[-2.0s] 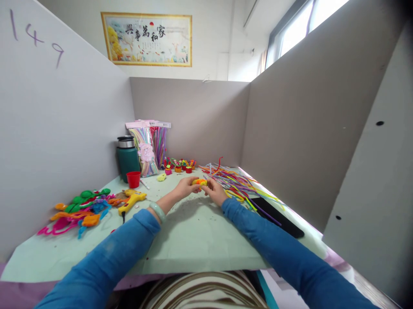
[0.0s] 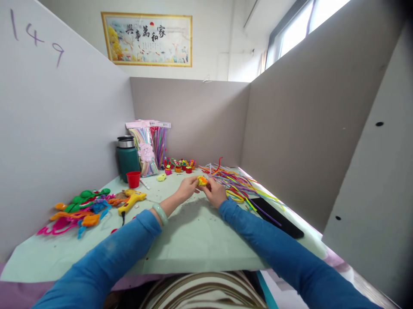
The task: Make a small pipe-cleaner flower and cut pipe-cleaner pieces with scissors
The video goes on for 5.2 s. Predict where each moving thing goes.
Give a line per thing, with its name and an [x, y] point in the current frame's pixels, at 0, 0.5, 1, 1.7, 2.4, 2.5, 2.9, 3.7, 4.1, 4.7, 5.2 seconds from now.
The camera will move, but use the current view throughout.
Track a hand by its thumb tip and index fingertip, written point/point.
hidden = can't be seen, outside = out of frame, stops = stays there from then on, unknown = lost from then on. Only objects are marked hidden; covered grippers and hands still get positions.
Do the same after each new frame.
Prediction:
small yellow and orange pipe-cleaner flower pot: [202, 182] [201, 183] [197, 186] [196, 194] [197, 195] [197, 195] [198, 194] [201, 185] [198, 193] [197, 193] [199, 189]
left hand: [201, 181]/[203, 183] [207, 188]/[205, 187] unknown
right hand: [200, 186]/[206, 189] [200, 188]/[205, 190] [197, 195]/[201, 196] [197, 200]/[199, 194] [197, 201]/[198, 196] [197, 200]/[197, 196] [196, 201]/[196, 193] [199, 188]/[199, 183] [197, 198]/[198, 190] [196, 199]/[197, 194] [198, 193]/[197, 187]

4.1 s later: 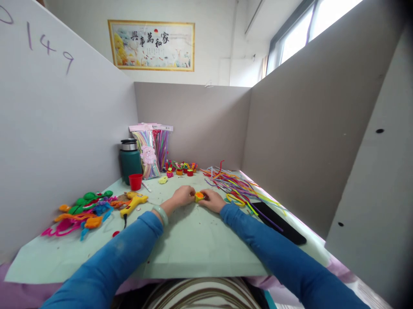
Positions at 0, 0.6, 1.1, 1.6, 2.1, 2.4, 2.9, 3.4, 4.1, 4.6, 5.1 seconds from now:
small yellow and orange pipe-cleaner flower pot: [199, 197] [199, 196] [201, 192] [203, 188] [203, 187] [203, 188] [203, 190] [202, 193] [199, 199] stops
left hand: [193, 197]/[195, 196] [194, 201]/[195, 198] [197, 196]/[196, 195] [203, 191]/[199, 187] [203, 187]/[201, 184] [201, 187]/[199, 184] [201, 189]/[199, 188] [202, 189]/[199, 189] [199, 197]/[197, 196] stops
right hand: [199, 201]/[199, 193] [198, 202]/[199, 197] [200, 196]/[199, 191] [203, 189]/[202, 186] [204, 188]/[203, 184] [203, 189]/[202, 185] [203, 188]/[203, 189] [201, 188]/[202, 189] [201, 196]/[200, 196] [200, 196]/[199, 198] [202, 199]/[201, 198]

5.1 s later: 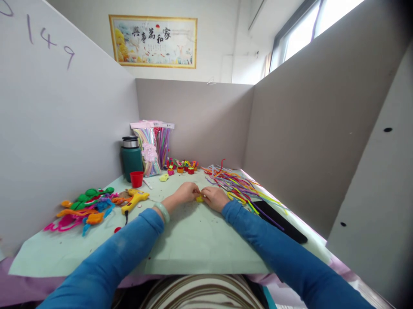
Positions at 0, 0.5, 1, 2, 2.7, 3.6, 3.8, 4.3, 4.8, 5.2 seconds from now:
left hand: [197, 196]/[199, 195] [201, 196]/[199, 191] [199, 196]/[199, 193] [201, 204]/[198, 200] [201, 203]/[198, 200] [199, 204]/[199, 195] [200, 204]/[199, 195] [200, 201]/[198, 192] stops
right hand: [203, 197]/[201, 196] [201, 199]/[200, 188] [201, 199]/[201, 192] [200, 203]/[201, 198] [202, 201]/[200, 195] [202, 204]/[199, 191] [201, 204]/[200, 191] [202, 201]/[200, 191] [201, 201]/[201, 194] [202, 200]/[200, 195]

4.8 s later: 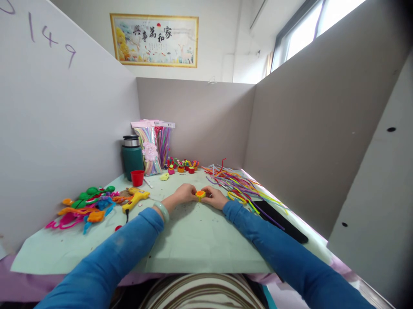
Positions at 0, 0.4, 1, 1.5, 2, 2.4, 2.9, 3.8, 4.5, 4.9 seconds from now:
small yellow and orange pipe-cleaner flower pot: [201, 196] [201, 196] [201, 196] [203, 197] [205, 192] [205, 187] [204, 188] [201, 192] [200, 193] [203, 190]
left hand: [197, 199]/[195, 196] [198, 200]/[196, 197] [199, 201]/[200, 194] [200, 199]/[198, 196] [200, 194]/[199, 191] [206, 195]/[204, 185] [204, 194]/[203, 186] [203, 190]/[201, 186] [203, 190]/[200, 188] [207, 191]/[203, 186]
right hand: [201, 200]/[201, 193] [203, 200]/[201, 194] [206, 199]/[201, 192] [208, 200]/[200, 193] [202, 197]/[201, 190] [204, 191]/[205, 183] [205, 188]/[205, 185] [203, 191]/[203, 188] [202, 193]/[202, 190] [203, 189]/[204, 187]

